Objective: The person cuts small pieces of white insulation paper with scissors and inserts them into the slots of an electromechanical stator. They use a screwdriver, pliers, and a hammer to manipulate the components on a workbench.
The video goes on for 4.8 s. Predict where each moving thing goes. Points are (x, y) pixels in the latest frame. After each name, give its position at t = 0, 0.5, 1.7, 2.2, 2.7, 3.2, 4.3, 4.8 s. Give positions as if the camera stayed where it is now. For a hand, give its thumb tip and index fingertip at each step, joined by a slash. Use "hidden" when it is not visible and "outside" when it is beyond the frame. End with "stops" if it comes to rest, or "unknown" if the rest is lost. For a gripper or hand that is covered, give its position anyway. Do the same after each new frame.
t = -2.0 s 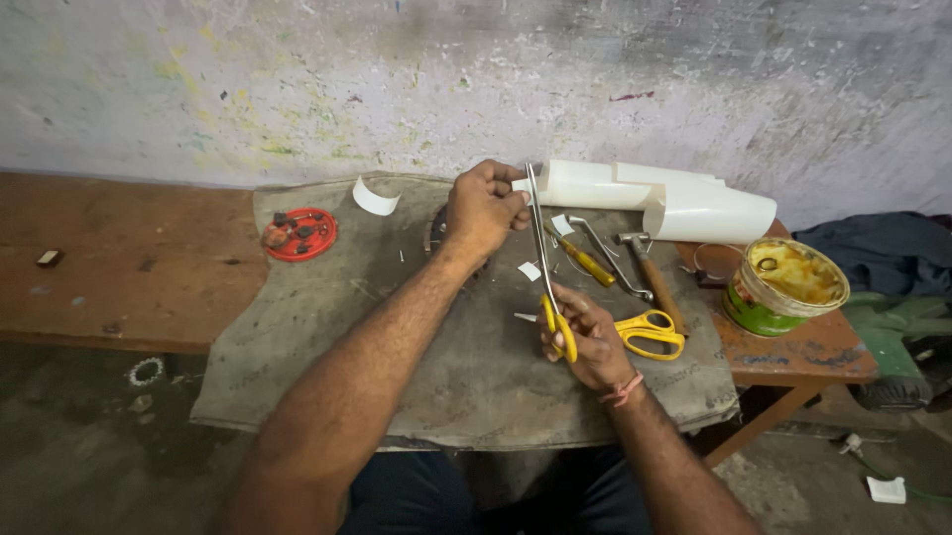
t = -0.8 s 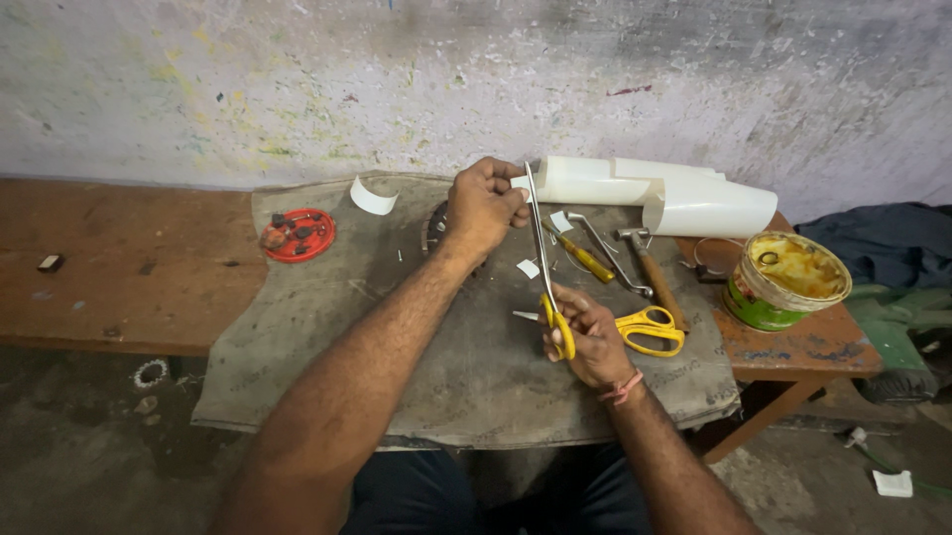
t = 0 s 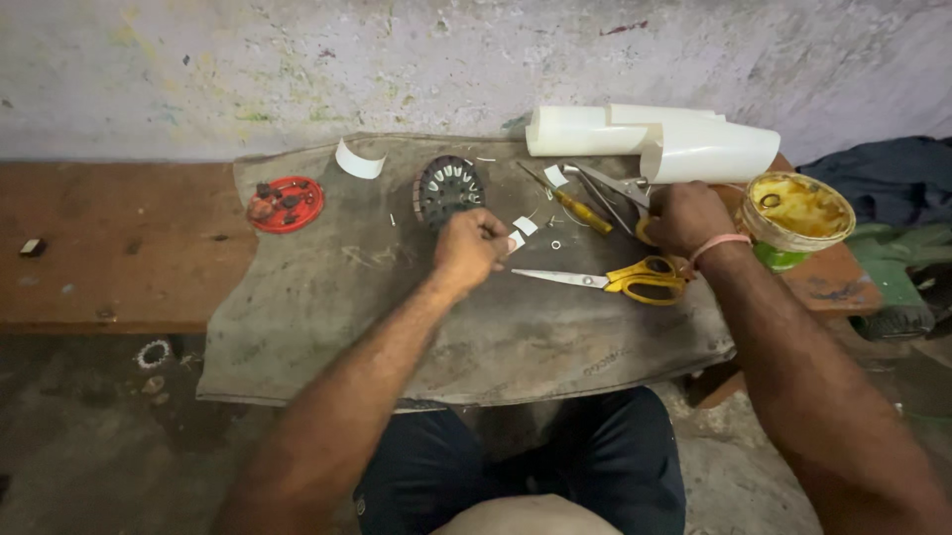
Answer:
yellow-handled scissors with bright silver blades: (607, 281) (598, 285) (606, 230) (606, 230) (606, 230) (606, 230) (606, 230) (614, 223)
small piece of white insulation paper: (515, 241) (517, 247) (527, 264) stops
left hand: (510, 241)/(505, 235) (506, 246)/(513, 239) (516, 257)/(521, 236) (518, 261)/(518, 255) (518, 260)/(519, 258) (515, 264)/(517, 264) (506, 279)/(517, 266) (517, 276)/(521, 266)
right hand: (654, 221)/(653, 213) (620, 240)/(636, 229) (536, 260)/(526, 251) (537, 261)/(532, 257) (539, 264)/(535, 260) (540, 264)/(537, 263) (557, 274)/(539, 263) (589, 219)/(588, 208)

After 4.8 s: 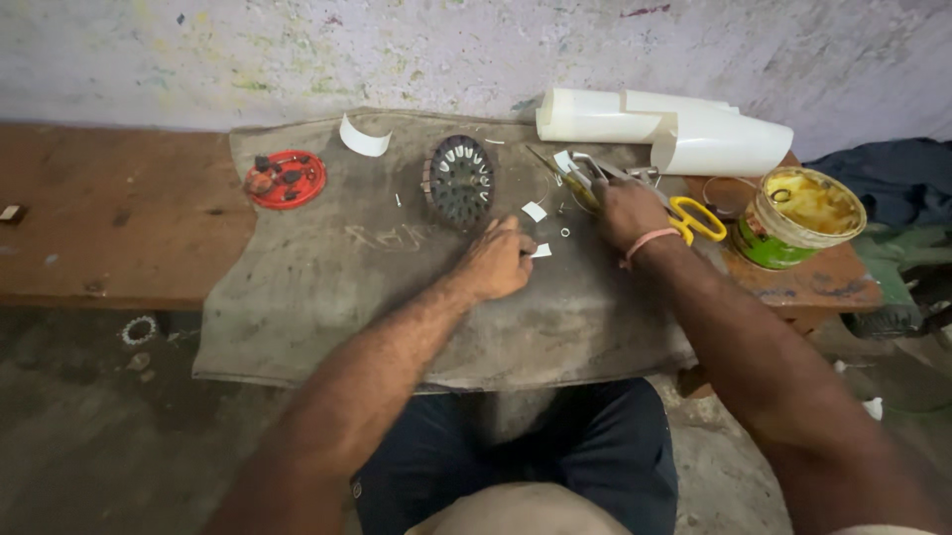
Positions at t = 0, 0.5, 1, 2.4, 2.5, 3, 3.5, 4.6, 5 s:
yellow-handled scissors with bright silver blades: (629, 208) (612, 240) (624, 264) (624, 258) (625, 258) (624, 263) (630, 262) (622, 265) (629, 270)
left hand: (528, 261)/(533, 251) (540, 252)/(526, 250) (541, 253)/(530, 247) (542, 264)/(537, 258) (543, 265)/(537, 258) (545, 264)/(537, 256) (552, 265)/(539, 256) (517, 254)/(545, 204) (514, 251)/(545, 201)
right hand: (602, 204)/(600, 193) (583, 228)/(585, 222) (566, 249)/(574, 239) (562, 245)/(566, 236) (558, 246)/(564, 239) (564, 245)/(564, 238) (573, 234)/(575, 231) (569, 272)/(544, 243) (573, 280)/(550, 253)

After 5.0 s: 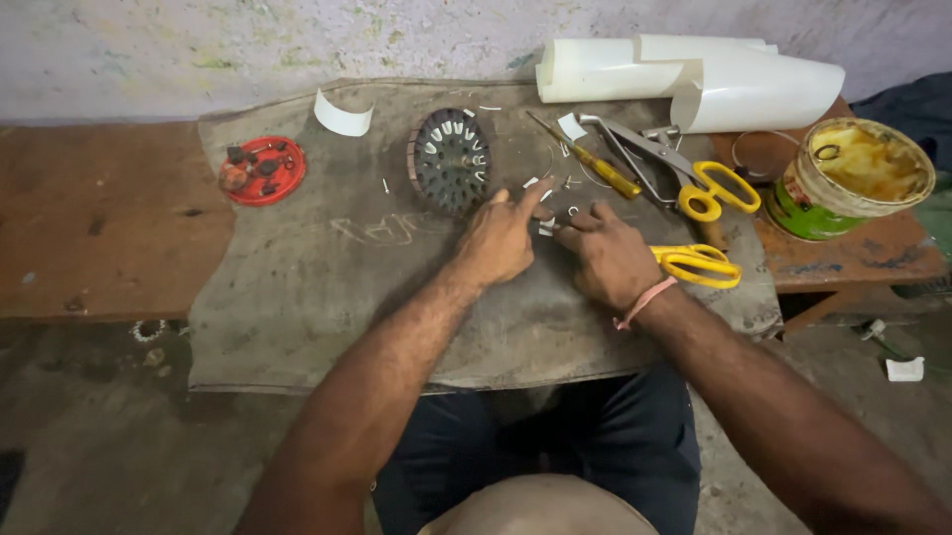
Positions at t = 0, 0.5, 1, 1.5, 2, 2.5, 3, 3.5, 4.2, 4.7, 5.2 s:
small piece of white insulation paper: (546, 227) (546, 226) (546, 226) (545, 227) (557, 208) (535, 208) (535, 218) (541, 223) (533, 219) (541, 214) (545, 208)
round slotted stator with shaft: (449, 160) (449, 160) (449, 160) (449, 160) (449, 160) (449, 160) (449, 160) (449, 160) (449, 160) (449, 160) (470, 168)
left hand: (517, 236)/(549, 179) (519, 237)/(550, 185) (540, 231)/(547, 186) (542, 228)/(547, 191) (530, 229)/(536, 182) (531, 208)/(531, 203) (530, 215)/(532, 212) (531, 218)/(529, 214) (522, 215)/(521, 213) (451, 189)/(428, 175) (474, 192)/(456, 170)
right hand: (583, 266)/(556, 237) (581, 265)/(556, 240) (584, 266)/(560, 252) (583, 244)/(588, 231) (561, 206)/(564, 201) (545, 211)/(547, 199) (540, 220)/(551, 217) (543, 223)/(553, 221) (534, 234)/(533, 215) (543, 225)/(550, 212) (545, 219)/(555, 208)

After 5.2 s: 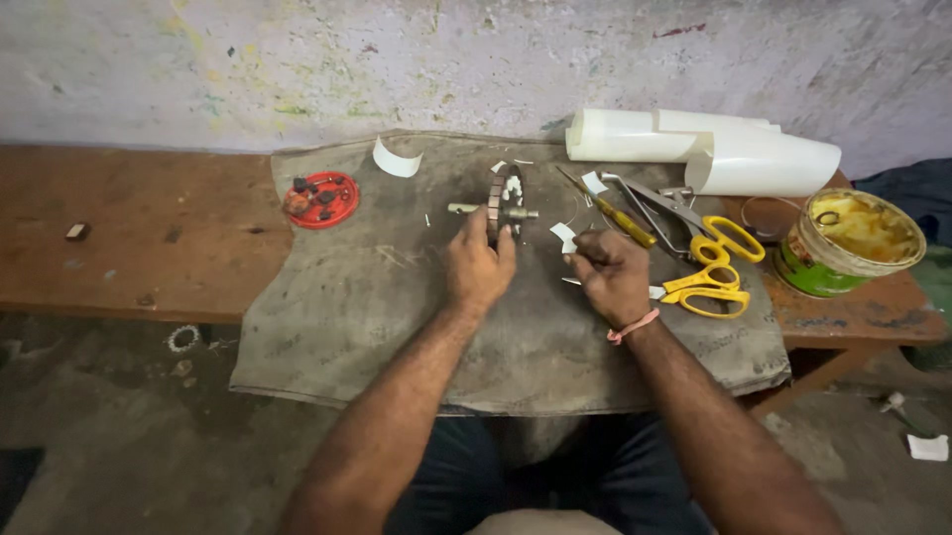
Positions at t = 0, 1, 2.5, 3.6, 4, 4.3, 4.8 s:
small piece of white insulation paper: (570, 247) (524, 208) stops
round slotted stator with shaft: (504, 208) (516, 213) (523, 211) stops
left hand: (506, 229)/(491, 209) (525, 235)/(504, 197) (527, 238)/(512, 198) stops
right hand: (569, 257)/(579, 247) (530, 215)/(531, 208) (529, 221)/(537, 213) (539, 222)/(543, 214) (536, 220)/(539, 211) stops

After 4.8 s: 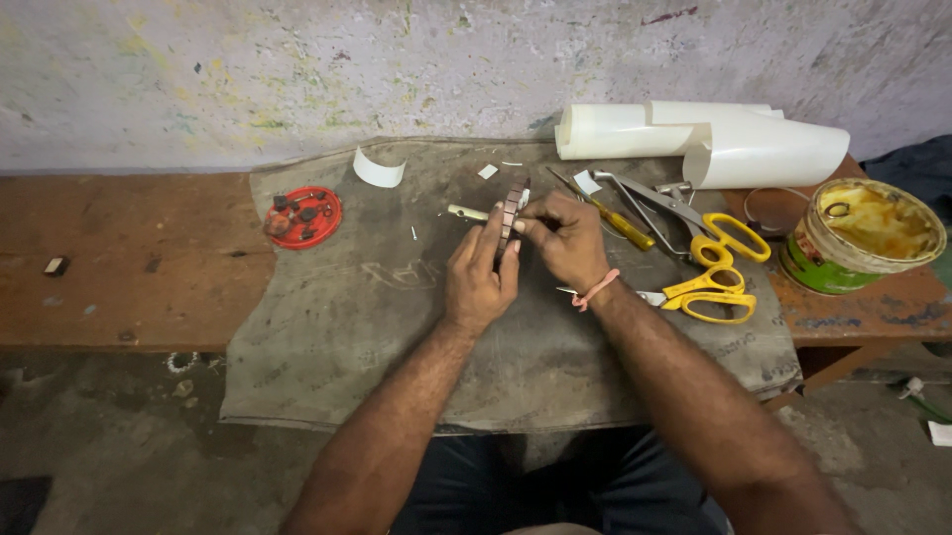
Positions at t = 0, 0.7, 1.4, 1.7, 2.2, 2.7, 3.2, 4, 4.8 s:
small piece of white insulation paper: (518, 218) hidden hidden hidden hidden hidden hidden (535, 213) (504, 204)
round slotted stator with shaft: (512, 217) (537, 232) (536, 227) (538, 225) (537, 221) (532, 224) (526, 214) (527, 210) (506, 210)
left hand: (515, 246)/(499, 204) (540, 255)/(519, 218) (540, 238)/(525, 223) (539, 237)/(528, 226) (544, 234)/(527, 215) (539, 226)/(528, 221) (534, 228)/(523, 197) (530, 212)/(521, 199) (501, 219)/(487, 194)
right hand: (519, 224)/(525, 218) (558, 216)/(549, 192) (557, 216)/(546, 191) (553, 215)/(546, 192) (553, 213)/(548, 190) (550, 213)/(545, 191) (553, 199)/(553, 177) (551, 196)/(553, 174) (519, 225)/(520, 198)

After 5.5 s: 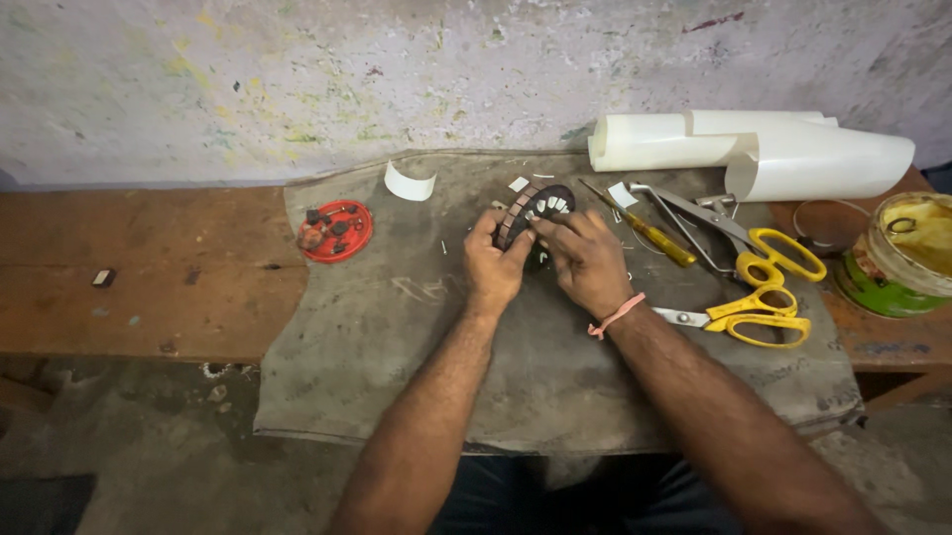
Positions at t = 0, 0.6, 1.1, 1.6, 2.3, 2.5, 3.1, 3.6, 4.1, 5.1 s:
round slotted stator with shaft: (535, 223) (535, 225) (534, 225) (533, 224) (531, 223) (532, 225) (526, 219) (523, 214) (523, 213) (510, 231)
left hand: (530, 230)/(517, 225) (529, 232)/(520, 224) (530, 233)/(519, 216) (529, 233)/(515, 210) (523, 232)/(511, 212) (526, 235)/(516, 215) (518, 240)/(499, 217) (508, 230)/(484, 201) (501, 220)/(480, 193) (499, 244)/(469, 211)
right hand: (549, 242)/(535, 224) (548, 244)/(535, 224) (549, 246)/(531, 216) (544, 247)/(533, 213) (543, 253)/(528, 222) (543, 255)/(528, 223) (565, 239)/(572, 212) (556, 251)/(561, 246) (600, 212)/(604, 201) (631, 216)/(627, 200)

